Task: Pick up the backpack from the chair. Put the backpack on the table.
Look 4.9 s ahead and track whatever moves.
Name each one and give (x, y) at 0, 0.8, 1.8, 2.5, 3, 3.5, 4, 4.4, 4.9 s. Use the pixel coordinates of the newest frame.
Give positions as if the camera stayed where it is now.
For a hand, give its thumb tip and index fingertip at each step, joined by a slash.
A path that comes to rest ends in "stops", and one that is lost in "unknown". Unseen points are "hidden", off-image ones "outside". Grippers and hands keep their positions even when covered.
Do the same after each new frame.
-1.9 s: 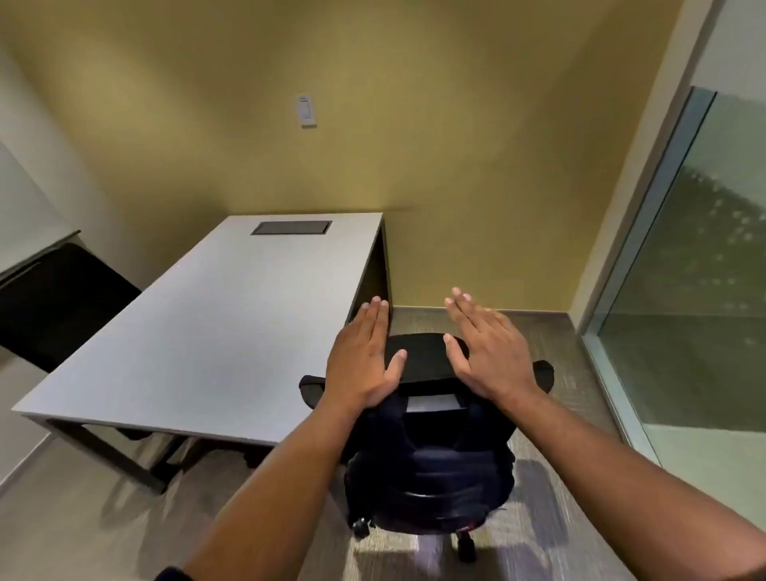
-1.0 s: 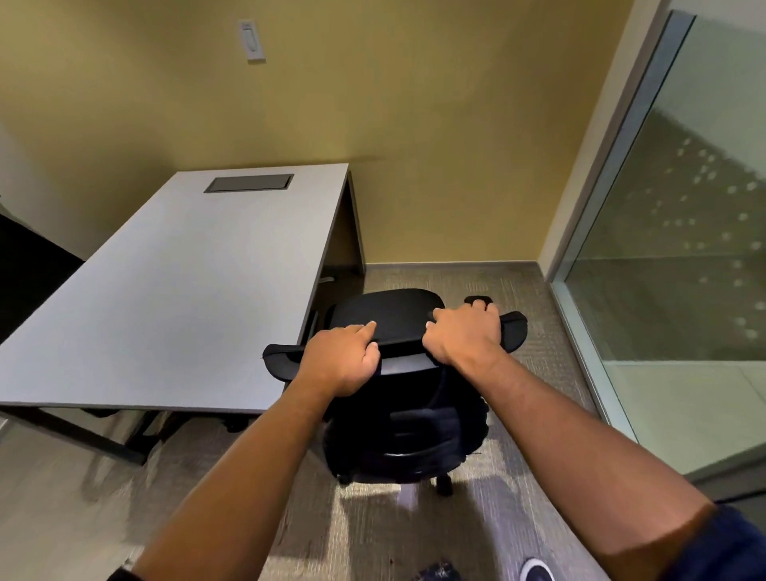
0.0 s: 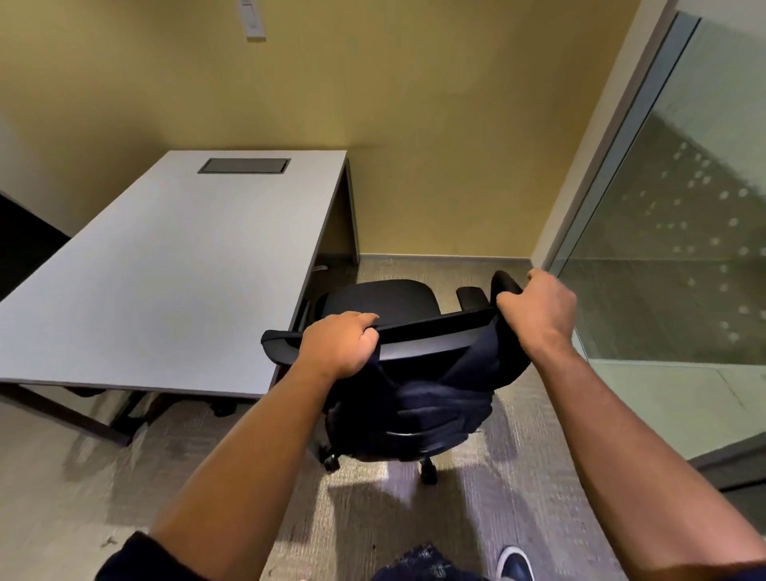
black backpack with red logo: (410, 413) (406, 424) (379, 423) (355, 431) (363, 470) (403, 495) (489, 500) (563, 478) (632, 462)
left hand: (371, 324)/(378, 311) (374, 332)/(368, 309) (285, 315)/(289, 304) (232, 303)/(196, 311) (270, 363)/(238, 359) (380, 409)/(350, 389) (479, 518)/(448, 487) (513, 466)/(498, 422) (646, 399)/(625, 397)
right hand: (510, 300)/(524, 296) (487, 299)/(507, 290) (486, 304)/(492, 285) (468, 311)/(487, 287) (456, 317)/(473, 301) (484, 327)/(487, 319) (525, 341)/(532, 329) (661, 340)/(657, 338) outside

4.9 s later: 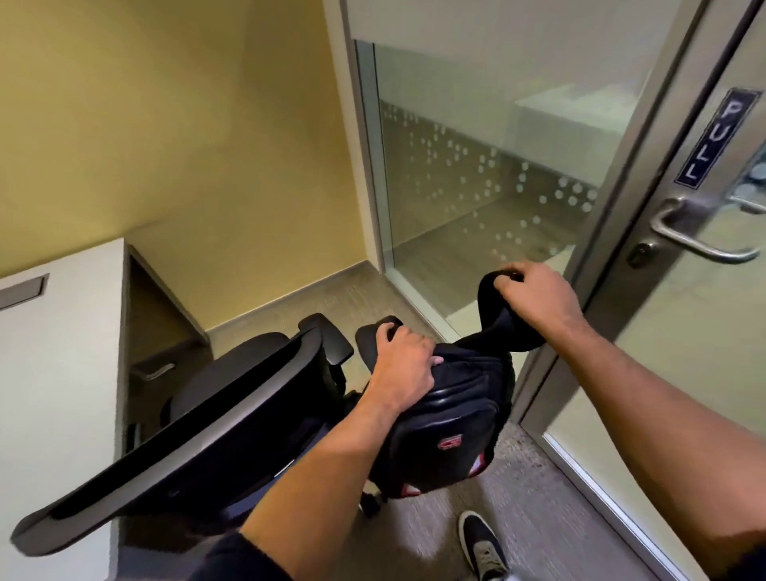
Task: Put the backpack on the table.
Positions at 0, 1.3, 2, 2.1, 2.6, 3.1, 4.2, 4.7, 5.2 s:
black backpack with red logo: (443, 413) (439, 276) (373, 223) (355, 211) (302, 174) (273, 165) (148, 159) (27, 162) (12, 188)
left hand: (436, 354)/(426, 359) (425, 229)/(413, 228) (351, 162)/(338, 165) (328, 157)/(320, 157) (281, 163)/(250, 137) (244, 137)/(217, 127) (92, 139)/(62, 131) outside outside
right hand: (499, 280)/(496, 273) (441, 232)/(438, 219) (362, 161)/(358, 154) (342, 155)/(340, 149) (296, 131)/(294, 125) (252, 123)/(247, 119) (103, 112)/(97, 107) (0, 119)/outside outside

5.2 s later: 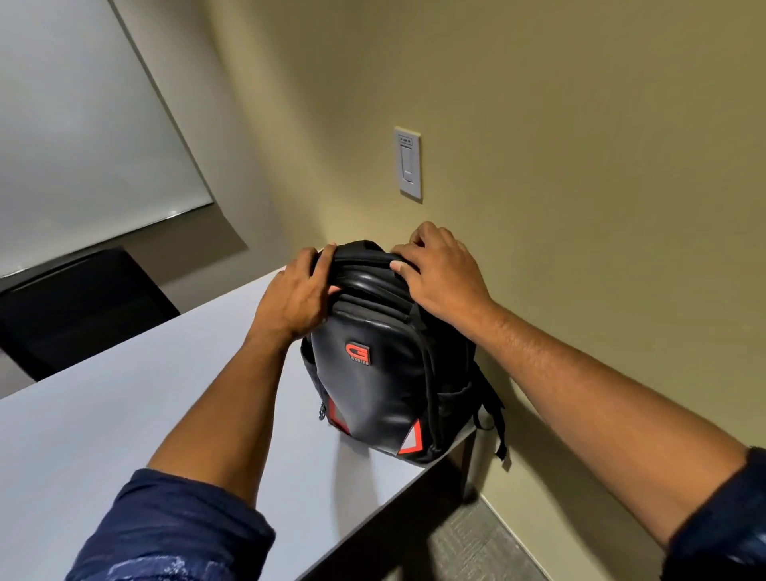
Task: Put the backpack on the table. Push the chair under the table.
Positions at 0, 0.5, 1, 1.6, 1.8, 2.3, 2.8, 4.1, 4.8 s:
black backpack with red logo: (383, 359) (365, 352) (363, 364) (379, 359) (377, 364) (383, 356) (414, 341) (425, 340) (426, 322)
left hand: (336, 290)/(328, 248) (305, 295)/(280, 268) (332, 280)/(298, 276) (336, 252)/(330, 286) (333, 258)/(330, 247) (344, 262)/(330, 245) (396, 246)/(389, 218) (406, 263)/(389, 230) (345, 351)/(327, 319)
right hand: (394, 264)/(397, 252) (378, 280)/(387, 246) (324, 324)/(350, 270) (337, 342)/(375, 274) (347, 356)/(368, 275) (388, 324)/(360, 263) (405, 276)/(409, 230) (430, 270)/(434, 227) (363, 345)/(371, 307)

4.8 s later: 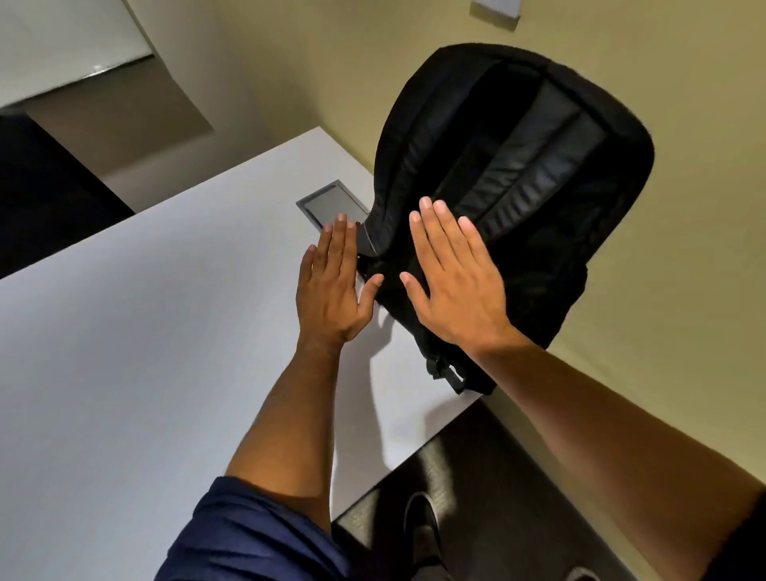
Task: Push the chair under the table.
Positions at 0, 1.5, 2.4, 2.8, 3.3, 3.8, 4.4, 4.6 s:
left hand: (376, 272)/(348, 226) outside outside outside unknown
right hand: (410, 267)/(425, 209) outside/(618, 497) outside outside outside unknown

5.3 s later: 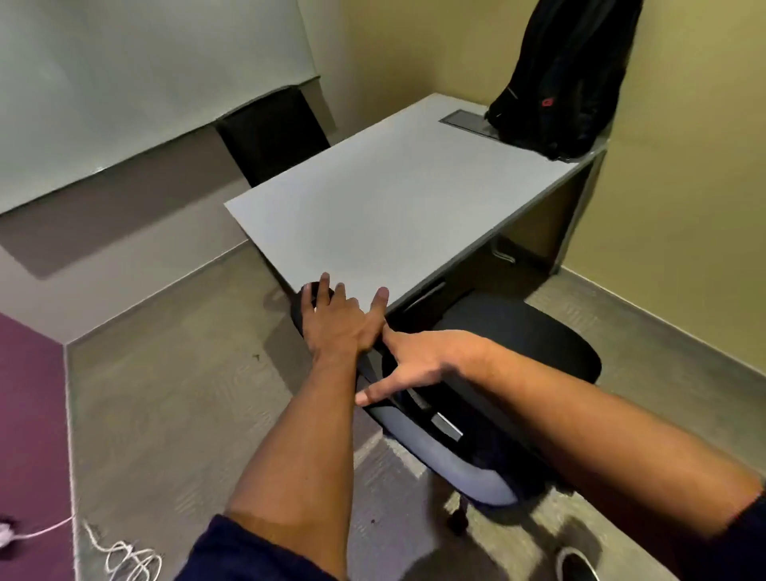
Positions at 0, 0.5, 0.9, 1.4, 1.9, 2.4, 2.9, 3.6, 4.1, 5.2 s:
black wheeled office chair: (461, 401) (473, 398) (478, 393) (496, 381) (504, 381) (506, 381) (502, 360) (497, 334) (489, 317) (496, 282)
left hand: (385, 291)/(349, 301) (427, 345)/(420, 301) (473, 337)/(457, 294) (502, 335)/(486, 294) (558, 384)/(532, 310) (561, 398)/(557, 302) (544, 342)/(501, 272) (547, 278)/(494, 257) (557, 242)/(492, 208) (574, 183)/(489, 166)
right hand: (356, 399)/(369, 321) (365, 416)/(387, 355) (416, 422)/(451, 372) (529, 358)/(569, 302) (581, 327)/(598, 295) (599, 330)/(598, 288) (566, 289)/(571, 258) (569, 228)/(570, 215) (569, 201)/(564, 183) (550, 165)/(540, 151)

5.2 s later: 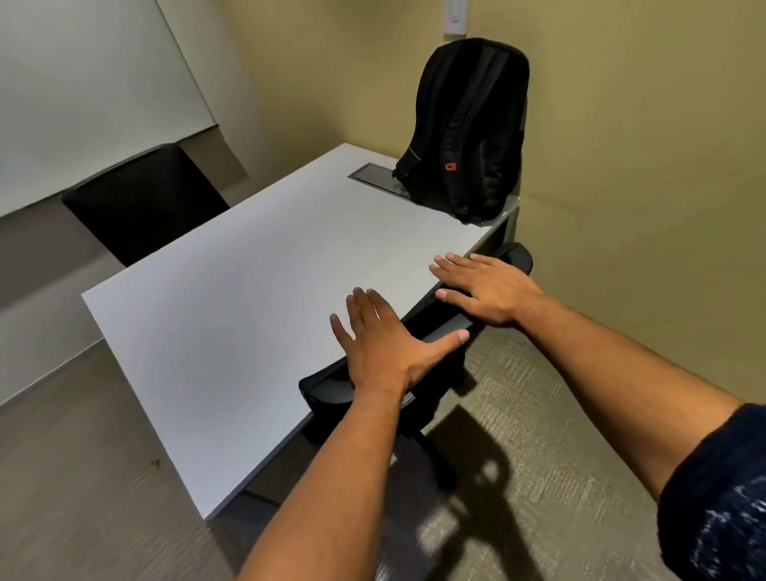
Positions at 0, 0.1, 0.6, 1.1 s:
black wheeled office chair: (421, 365) (417, 363) (410, 344) (443, 328)
left hand: (467, 333)/(368, 290) (465, 326)/(362, 290) (464, 294)/(371, 275) (456, 289)/(373, 279)
right hand: (441, 290)/(433, 261) (438, 289)/(426, 261) (434, 266)/(415, 242) (440, 265)/(417, 242)

